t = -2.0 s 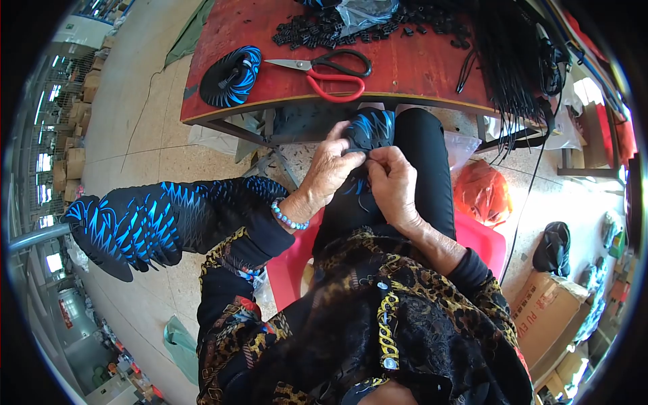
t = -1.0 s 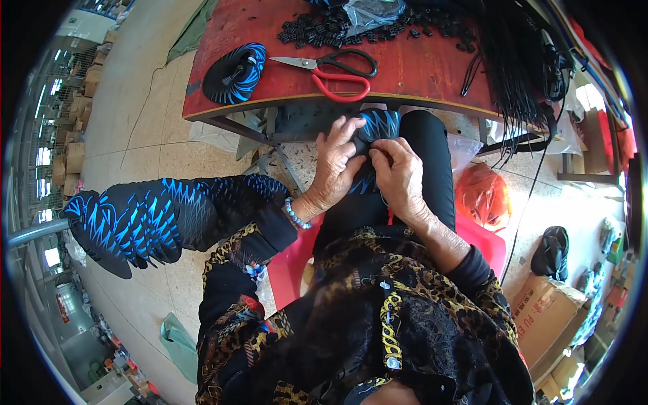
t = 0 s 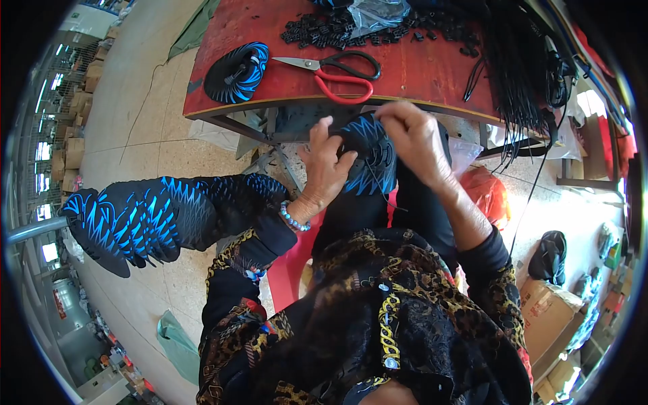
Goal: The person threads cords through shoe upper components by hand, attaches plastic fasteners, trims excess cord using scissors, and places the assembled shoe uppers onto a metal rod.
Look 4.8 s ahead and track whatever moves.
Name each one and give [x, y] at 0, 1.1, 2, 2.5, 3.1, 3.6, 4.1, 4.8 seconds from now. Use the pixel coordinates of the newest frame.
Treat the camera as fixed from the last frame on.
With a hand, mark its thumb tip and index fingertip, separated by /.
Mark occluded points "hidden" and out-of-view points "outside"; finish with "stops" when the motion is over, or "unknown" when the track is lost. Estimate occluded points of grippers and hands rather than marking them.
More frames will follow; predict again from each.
black and blue shoe upper: [367, 154] [365, 156] [369, 152] [370, 151] [372, 148] [368, 152] [383, 151] [373, 147]
black cord: [374, 154] [368, 159] [370, 173] [366, 175] [364, 169] hidden hidden hidden
left hand: [356, 158]/[348, 154] [359, 152]/[357, 151] [350, 168]/[349, 167] [347, 170]/[351, 171] [352, 165]/[350, 167] [341, 171]/[340, 154] [372, 163]/[369, 161] [360, 171]/[357, 165]
right hand: [389, 118]/[384, 113] [375, 151]/[364, 135] [372, 192]/[365, 192] [376, 188]/[374, 192] [372, 180]/[369, 177] [399, 138]/[390, 109] [413, 116]/[408, 103] [402, 45]/[400, 36]

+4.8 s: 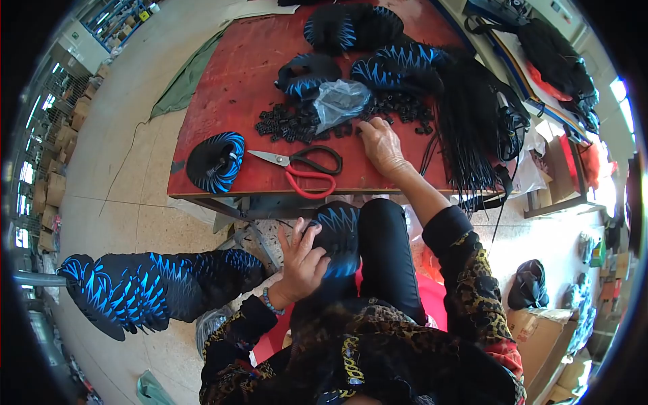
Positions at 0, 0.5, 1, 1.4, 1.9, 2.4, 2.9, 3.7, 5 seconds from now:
black and blue shoe upper: [337, 239] [350, 249] [350, 249] [350, 249] [329, 248] stops
black cord: hidden hidden hidden hidden [289, 261] [307, 206] [325, 216] [325, 224] [324, 225]
black plastic cord lock: [358, 130] [367, 179] [352, 220] [347, 226] [346, 224] [330, 225] stops
left hand: [327, 258]/[325, 253] [341, 235]/[342, 224] [343, 222]/[351, 212] [343, 223]/[354, 220] [283, 238]/[287, 235] [300, 211]/[309, 208] [319, 221]/[323, 217] [316, 227]/[315, 228] [320, 229]/[319, 227]
right hand: [363, 134]/[361, 125] [373, 184]/[368, 175] [359, 231]/[355, 217] [348, 237]/[343, 220] [349, 230]/[342, 220] [337, 231]/[328, 223] stops

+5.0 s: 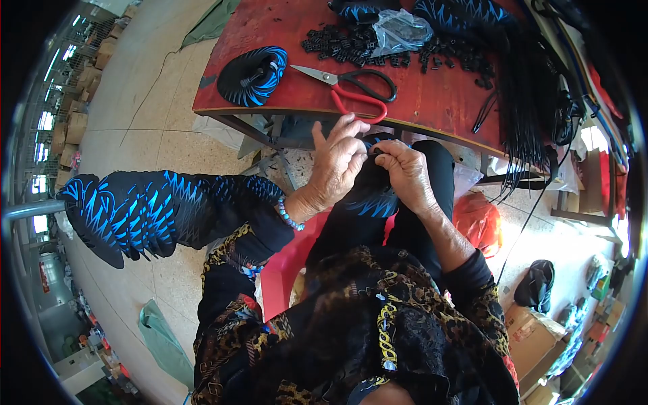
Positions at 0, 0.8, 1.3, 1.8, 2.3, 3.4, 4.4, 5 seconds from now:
black cord: [369, 153] [371, 151] [371, 149] [345, 169] [320, 189] [364, 167] [366, 161] [365, 160]
left hand: [364, 157]/[364, 154] [366, 159]/[367, 159] [361, 150]/[361, 149] [369, 157]/[369, 156] [345, 226]/[347, 219] [357, 174]/[354, 175] [362, 169]/[361, 168] [359, 169]/[362, 174]

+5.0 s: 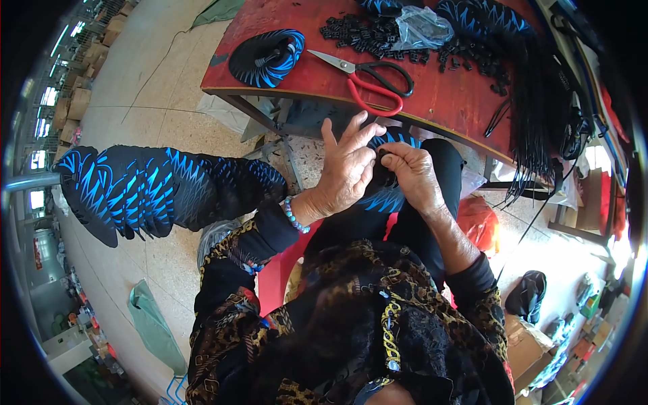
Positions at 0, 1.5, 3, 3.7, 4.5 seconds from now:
left hand: [372, 160]/[374, 166] [393, 159]/[383, 151] [378, 165]/[383, 158] [383, 158]/[388, 144] [378, 149]/[382, 147]
right hand: [386, 161]/[378, 151] [397, 144]/[390, 138] [395, 152]/[390, 147] [398, 152]/[391, 146] [385, 98]/[385, 83]

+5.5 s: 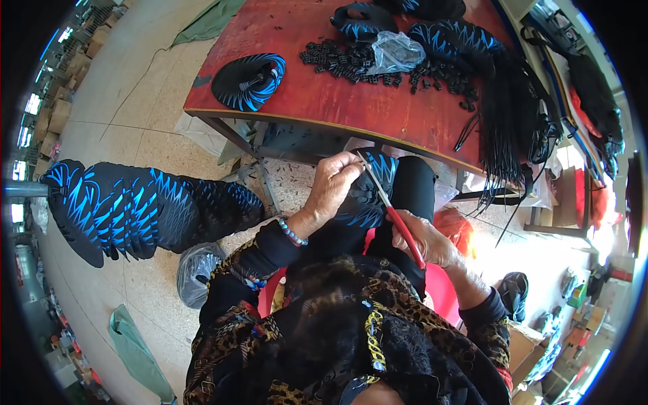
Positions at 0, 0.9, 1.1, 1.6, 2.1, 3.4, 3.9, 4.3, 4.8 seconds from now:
black and blue shoe upper: [364, 190] [363, 189] [365, 190] [376, 187] [375, 186] [385, 192] [355, 183] [369, 197] [371, 188]
scissors with red and black handles: [389, 207] [386, 206] [386, 194] [347, 99] stops
black plastic cord end clip: hidden hidden hidden hidden [467, 101] [420, 159] [401, 173] [394, 176] [385, 194]
left hand: [360, 167]/[365, 172] [356, 166]/[367, 170] [357, 165]/[366, 169] [358, 169]/[368, 167] [355, 175]/[363, 171] [399, 183]/[410, 164] [402, 188]/[409, 166] [388, 187]/[400, 171] [360, 191]/[365, 182]
right hand: [386, 243]/[390, 228] [383, 227]/[393, 228] [384, 216]/[399, 219] [376, 98]/[380, 92] [459, 113]/[460, 111] [424, 164]/[421, 158] [406, 176]/[408, 166] [396, 185]/[393, 172] [411, 212]/[400, 189]

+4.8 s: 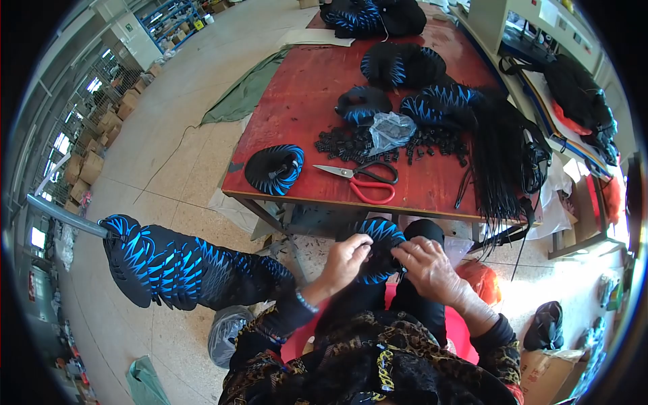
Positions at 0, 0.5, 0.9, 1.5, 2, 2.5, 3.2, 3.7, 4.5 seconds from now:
black and blue shoe upper: [378, 250] [376, 247] [375, 245] [371, 244] [371, 244] [380, 239] [387, 237] [377, 241] [387, 244]
black plastic cord end clip: [390, 253] [386, 267] [377, 266] [366, 263] [365, 263] hidden hidden hidden hidden
left hand: [370, 254]/[373, 246] [361, 259]/[365, 256] [357, 258]/[364, 259] [352, 259]/[359, 260] [353, 258]/[361, 257] [355, 257]/[362, 254] [361, 255]/[363, 255] [366, 257]/[368, 260] [388, 267]/[382, 259]
right hand: [412, 265]/[399, 248] [394, 275]/[388, 267] [383, 275]/[378, 266] [377, 272]/[369, 262] [374, 272]/[366, 261] [366, 266]/[360, 256] [371, 258]/[367, 251] [371, 260]/[368, 253] [406, 262]/[400, 248]

